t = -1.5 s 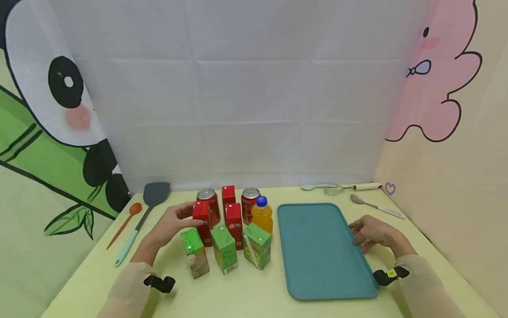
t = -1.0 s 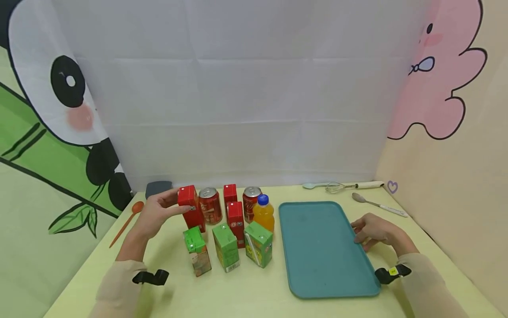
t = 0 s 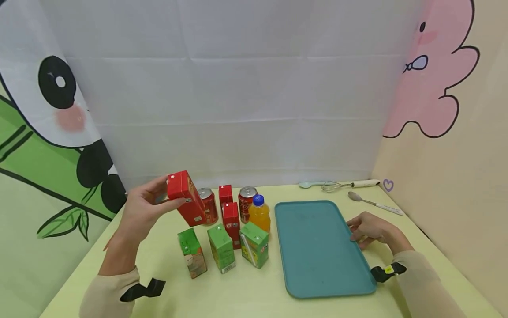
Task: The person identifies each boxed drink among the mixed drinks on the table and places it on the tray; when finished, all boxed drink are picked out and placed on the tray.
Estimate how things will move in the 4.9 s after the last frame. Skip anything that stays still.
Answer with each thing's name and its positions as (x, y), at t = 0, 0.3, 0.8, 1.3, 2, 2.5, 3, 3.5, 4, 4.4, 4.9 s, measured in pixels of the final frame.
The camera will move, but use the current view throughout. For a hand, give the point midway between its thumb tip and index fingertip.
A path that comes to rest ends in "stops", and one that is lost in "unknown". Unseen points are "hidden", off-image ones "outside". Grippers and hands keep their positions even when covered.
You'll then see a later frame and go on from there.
red drink carton: (187, 198) (208, 197) (266, 194) (307, 192) (324, 203) (324, 203) (329, 200) stops
left hand: (173, 187) (195, 185) (255, 178) (297, 180) (318, 192) (319, 190) (322, 185) (321, 185) (322, 185) (321, 185) (319, 188)

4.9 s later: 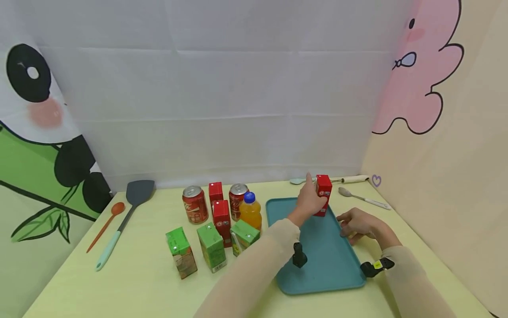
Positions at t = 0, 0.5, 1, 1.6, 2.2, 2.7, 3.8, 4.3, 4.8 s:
left hand: (310, 184) (318, 190) (267, 204) (203, 191) (215, 206) (218, 209) stops

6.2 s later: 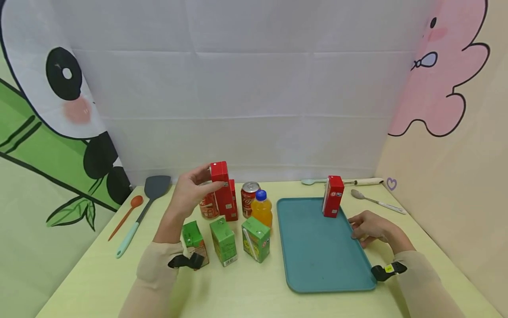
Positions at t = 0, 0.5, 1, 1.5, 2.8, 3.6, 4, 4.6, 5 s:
red drink carton: (222, 188) (229, 190) (248, 194) (276, 200) (310, 206) (315, 204) (316, 196) stops
left hand: (211, 172) (217, 171) (237, 178) (269, 185) (299, 191) (305, 189) (305, 183) (308, 181) (311, 183)

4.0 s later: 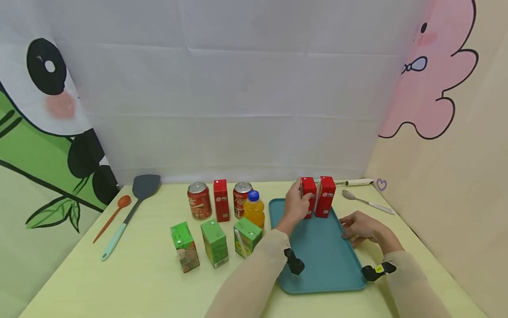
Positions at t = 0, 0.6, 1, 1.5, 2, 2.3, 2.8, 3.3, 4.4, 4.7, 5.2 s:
left hand: (298, 183) (301, 182) (303, 184) (296, 198) (306, 203) (319, 205) (289, 191) (202, 174) (206, 183) (206, 178) (217, 182)

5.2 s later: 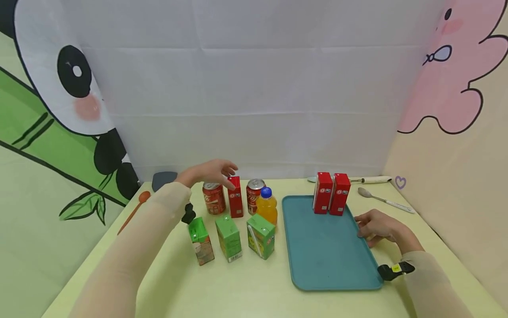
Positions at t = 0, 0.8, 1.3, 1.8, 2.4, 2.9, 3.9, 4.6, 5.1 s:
red drink carton: (235, 197) (235, 195) (233, 183) (238, 159) (254, 154) (282, 159) (308, 187) (306, 205) (306, 201)
left hand: (230, 179) (231, 185) (227, 170) (227, 145) (245, 139) (275, 148) (305, 173) (303, 191) (303, 189)

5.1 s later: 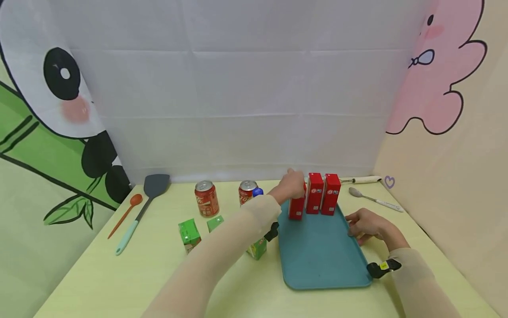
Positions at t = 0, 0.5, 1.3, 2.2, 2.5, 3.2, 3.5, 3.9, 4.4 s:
left hand: (294, 189) (293, 182) (295, 186) (288, 158) (268, 155) (231, 180) (210, 191) (197, 196) (186, 202)

